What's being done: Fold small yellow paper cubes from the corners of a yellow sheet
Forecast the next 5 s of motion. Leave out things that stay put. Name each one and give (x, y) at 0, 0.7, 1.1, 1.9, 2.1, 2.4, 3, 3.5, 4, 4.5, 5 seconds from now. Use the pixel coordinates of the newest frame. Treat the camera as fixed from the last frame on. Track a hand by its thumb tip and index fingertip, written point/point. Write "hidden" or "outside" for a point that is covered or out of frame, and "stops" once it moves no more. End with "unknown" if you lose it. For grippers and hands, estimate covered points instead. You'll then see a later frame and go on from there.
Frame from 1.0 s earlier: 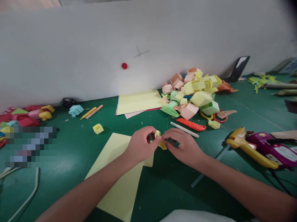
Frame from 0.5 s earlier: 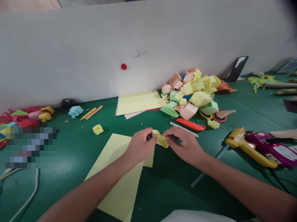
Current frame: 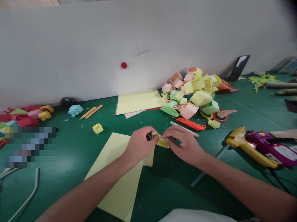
left hand: (158, 136)/(157, 138) (162, 134)/(161, 136) (163, 141)/(162, 137) (156, 138)/(158, 138) (157, 136)/(159, 137) (160, 137)/(162, 138) (163, 138)/(164, 145) (159, 140)/(160, 140) (159, 140)/(159, 141) (160, 143)/(159, 147) (161, 140)/(158, 142)
right hand: (168, 138)/(163, 140) (167, 137)/(164, 139) (167, 138)/(165, 138) (166, 138)/(164, 140) (166, 138)/(164, 139) (167, 138)/(164, 139) (166, 139)/(163, 133) (166, 139)/(162, 137) (165, 142)/(163, 140) (168, 144)/(168, 145) (169, 139)/(173, 140)

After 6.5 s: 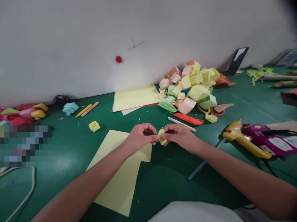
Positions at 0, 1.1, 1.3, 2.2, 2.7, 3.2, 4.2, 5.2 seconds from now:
left hand: (164, 138)/(157, 135) (160, 137)/(155, 133) (160, 136)/(156, 134) (163, 142)/(166, 137) (161, 137)/(163, 137) (162, 137)/(163, 138) (162, 134)/(160, 134) (167, 139)/(160, 135)
right hand: (160, 136)/(161, 138) (158, 136)/(153, 139) (159, 137)/(153, 139) (165, 137)/(161, 117) (165, 139)/(158, 118) (167, 144)/(159, 117) (165, 133)/(162, 135) (167, 136)/(165, 137)

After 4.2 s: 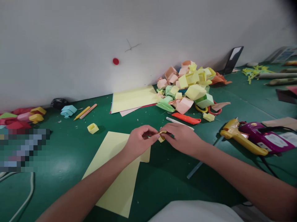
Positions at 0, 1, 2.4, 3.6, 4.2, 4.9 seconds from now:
left hand: (160, 135)/(158, 135) (165, 139)/(158, 135) (162, 140)/(159, 141) (156, 134)/(155, 137) (153, 130)/(156, 130) (156, 136)/(158, 136)
right hand: (163, 133)/(160, 135) (165, 137)/(163, 137) (166, 139)/(163, 140) (161, 131)/(160, 132) stops

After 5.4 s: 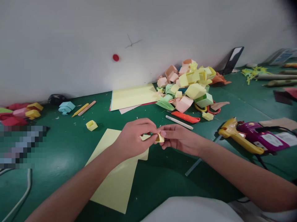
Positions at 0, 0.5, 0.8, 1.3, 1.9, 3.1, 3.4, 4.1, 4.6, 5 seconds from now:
small yellow folded paper cube: (160, 138) (160, 143) (160, 142) (159, 141) (158, 141) (159, 141) (158, 137) (158, 137) (157, 138) (134, 120)
left hand: (156, 134)/(159, 136) (156, 136)/(158, 141) (157, 136)/(159, 144) (156, 135)/(159, 140) (155, 137)/(157, 140) (155, 136)/(158, 138) (153, 136)/(153, 138) (154, 134)/(153, 135) (157, 141)/(162, 134) (136, 123)/(137, 117)
right hand: (159, 133)/(154, 134) (159, 136)/(156, 137) (159, 136)/(156, 137) (158, 136)/(154, 136) (157, 136)/(154, 138) (159, 138)/(152, 134) (159, 137)/(152, 132) (161, 136)/(153, 132) (162, 141)/(153, 132) (160, 160)/(146, 149)

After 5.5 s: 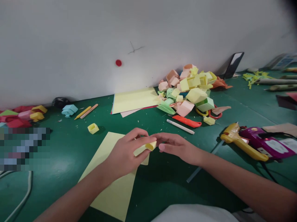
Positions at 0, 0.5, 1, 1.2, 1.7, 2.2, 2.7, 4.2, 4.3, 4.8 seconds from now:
small yellow folded paper cube: (151, 146) (154, 154) (153, 154) (154, 157) (154, 161) (153, 155) (152, 154) (103, 137) stops
yellow paper sheet with a notched edge: (114, 176) (114, 176) (114, 176) (114, 176) (114, 176) (114, 176) (114, 176) (130, 158) (131, 158) (132, 157)
left hand: (147, 147)/(155, 140) (149, 149)/(156, 149) (149, 149)/(153, 152) (149, 151)/(153, 155) (151, 156)/(154, 162) (149, 151)/(151, 152) (149, 153)/(156, 147) (102, 138)/(100, 134) stops
right hand: (158, 146)/(149, 141) (155, 153)/(153, 152) (154, 154)/(154, 154) (154, 157)/(154, 156) (154, 160)/(153, 157) (154, 157)/(153, 154) (154, 156)/(153, 155) (163, 151)/(155, 144) (163, 150)/(156, 143) (162, 145)/(153, 130)

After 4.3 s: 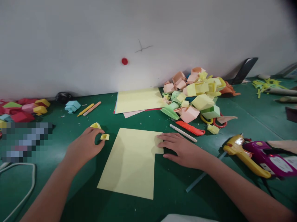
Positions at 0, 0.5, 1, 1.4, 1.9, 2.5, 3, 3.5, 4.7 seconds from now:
yellow paper sheet with a notched edge: (132, 162) (133, 160) (137, 158) (136, 154) stops
left hand: (103, 138)/(102, 134) (104, 140)/(106, 137) (133, 153)/(139, 152) (149, 153)/(153, 140) (145, 146)/(149, 141) (145, 159)/(149, 159) (150, 159)/(153, 158) (151, 157)/(154, 157) (150, 154)/(158, 147)
right hand: (165, 156)/(158, 148) (163, 151)/(156, 135) (167, 145)/(157, 140) (165, 144)/(154, 138) (162, 143)/(153, 136) (166, 147)/(156, 141) (165, 145)/(156, 141) (164, 144)/(156, 139) (185, 117)/(179, 121)

